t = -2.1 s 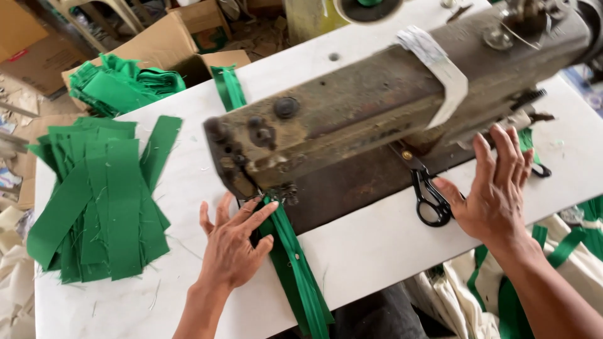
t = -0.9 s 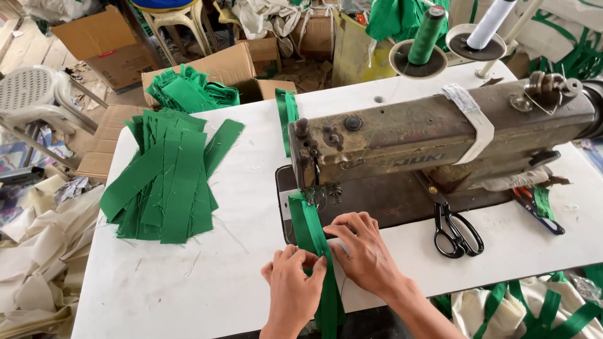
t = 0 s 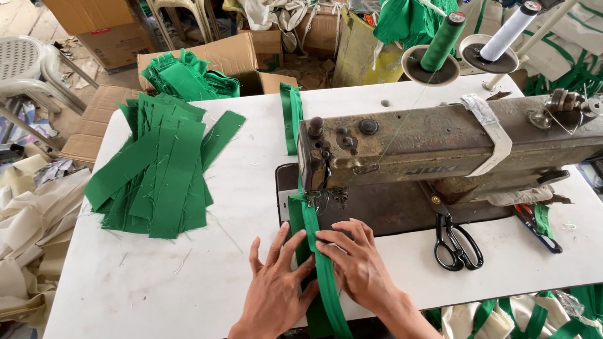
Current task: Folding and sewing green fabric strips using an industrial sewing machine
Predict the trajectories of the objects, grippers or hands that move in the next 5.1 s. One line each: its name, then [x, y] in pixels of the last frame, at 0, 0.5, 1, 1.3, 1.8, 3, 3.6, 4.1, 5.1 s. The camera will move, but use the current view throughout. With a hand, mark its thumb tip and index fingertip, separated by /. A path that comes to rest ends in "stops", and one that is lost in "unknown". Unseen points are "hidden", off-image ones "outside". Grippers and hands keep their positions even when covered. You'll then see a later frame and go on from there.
green zipper with fabric strip: [318, 259] [317, 258] [312, 254] [316, 256] [317, 254] [314, 243] [319, 245] [315, 240] [310, 239]
left hand: [321, 279]/[319, 260] [319, 281]/[318, 266] [316, 280]/[316, 263] [317, 278]/[319, 262] [317, 276]/[316, 268] [310, 251]/[307, 237] [313, 257]/[317, 243] [310, 259]/[314, 250] [296, 248]/[306, 237]
right hand: [329, 253]/[318, 246] [323, 255]/[316, 247] [329, 255]/[317, 248] [326, 258]/[316, 248] [325, 260]/[315, 246] [329, 231]/[314, 220] [328, 234]/[317, 227] [321, 233]/[317, 226] [440, 264]/[443, 245]

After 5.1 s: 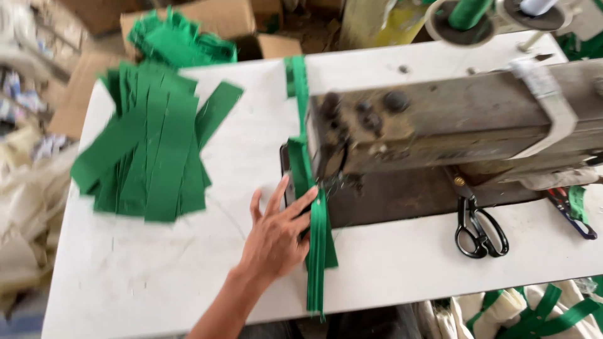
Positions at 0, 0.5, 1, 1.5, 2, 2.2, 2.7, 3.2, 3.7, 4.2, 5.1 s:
green zipper with fabric strip: [316, 224] [319, 222] [316, 219] [314, 215] [314, 197] [315, 195] [318, 205] [320, 217] [325, 225] stops
left hand: [300, 234]/[310, 222] [308, 232]/[309, 230] [311, 230]/[312, 225] [317, 225]/[316, 213] [322, 201]/[315, 194] [323, 200]/[316, 194] [311, 201]/[310, 206] [300, 158]/[301, 167] [320, 244]/[310, 218] [323, 253]/[325, 221] [322, 252]/[324, 221]

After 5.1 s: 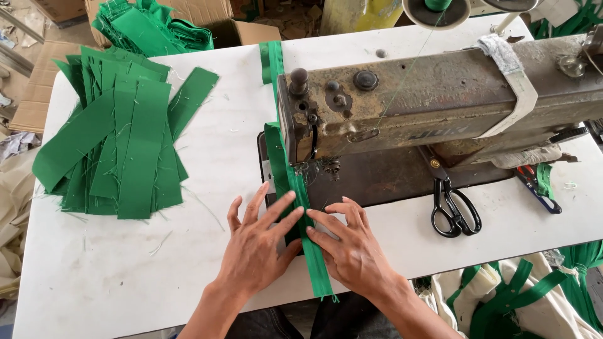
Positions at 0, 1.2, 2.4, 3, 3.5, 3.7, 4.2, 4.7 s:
green zipper with fabric strip: [301, 209] [298, 209] [299, 212] [297, 200] [296, 182] [295, 179] [297, 180] [283, 165]
left hand: [300, 239]/[302, 208] [299, 241]/[297, 197] [299, 244]/[301, 203] [300, 232]/[297, 193] [296, 209]/[291, 176] [295, 205]/[290, 175] [294, 209]/[296, 193] [296, 207]/[297, 197]
right hand: [314, 240]/[310, 230] [312, 239]/[303, 231] [315, 258]/[308, 240] [305, 260]/[302, 227] [296, 252]/[303, 203] [296, 250]/[299, 198] [304, 267]/[313, 216] [310, 201]/[313, 204]

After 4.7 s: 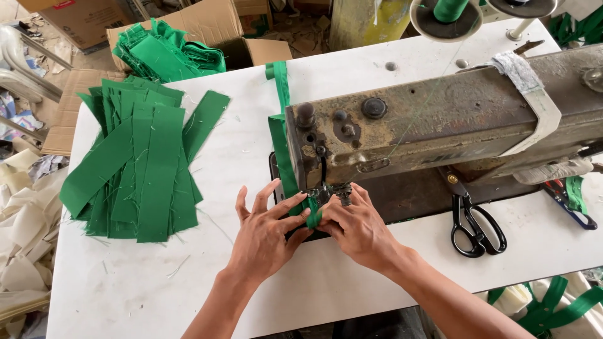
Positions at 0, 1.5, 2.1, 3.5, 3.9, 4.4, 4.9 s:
green zipper with fabric strip: [294, 186] [296, 175] [298, 193] [301, 198] [292, 185] [293, 187] [309, 202]
left hand: [309, 229]/[309, 219] [309, 198]/[306, 203] [301, 206]/[298, 211] [301, 261]/[305, 216] [301, 240]/[304, 203] [299, 234]/[305, 203] [294, 225]/[306, 201]
right hand: [323, 222]/[326, 226] [316, 200]/[315, 199] [320, 206]/[315, 203] [314, 251]/[312, 219] [311, 240]/[311, 203] [452, 224]/[454, 200] [504, 207]/[533, 178]

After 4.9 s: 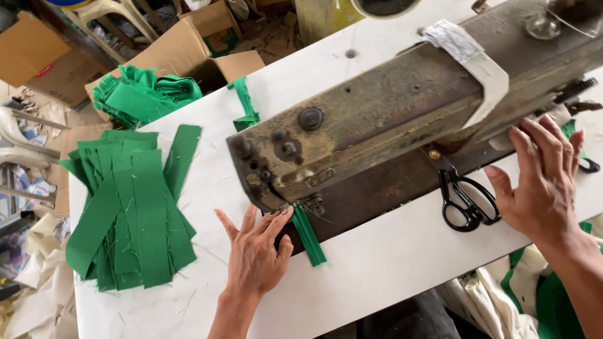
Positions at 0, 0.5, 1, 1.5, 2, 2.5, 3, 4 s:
green zipper with fabric strip: [294, 209] [292, 209] [294, 213] [293, 208] [290, 203] [272, 183] stops
green fabric strip: hidden hidden hidden hidden hidden hidden [149, 197] [210, 268]
left hand: [282, 236]/[290, 210] [305, 225]/[291, 209] [308, 236]/[294, 218] [303, 229]/[288, 209] [301, 226]/[287, 207] [231, 218]/[220, 205] [161, 214]/[140, 212] [279, 208]/[282, 188]
right hand: [488, 170]/[513, 132] [481, 169]/[499, 142] [484, 171]/[513, 134] stops

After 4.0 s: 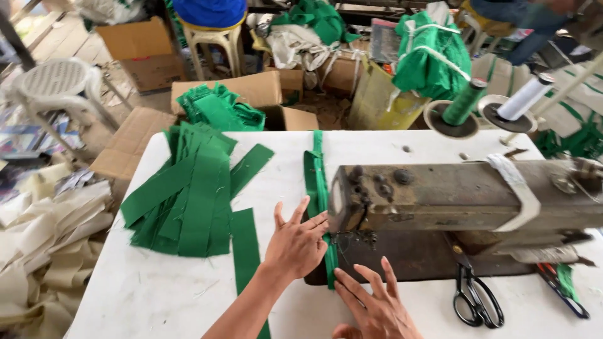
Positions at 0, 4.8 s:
green zipper with fabric strip: [322, 213] [320, 188]
left hand: [324, 238]/[328, 224] outside
right hand: [331, 325]/[334, 283] outside

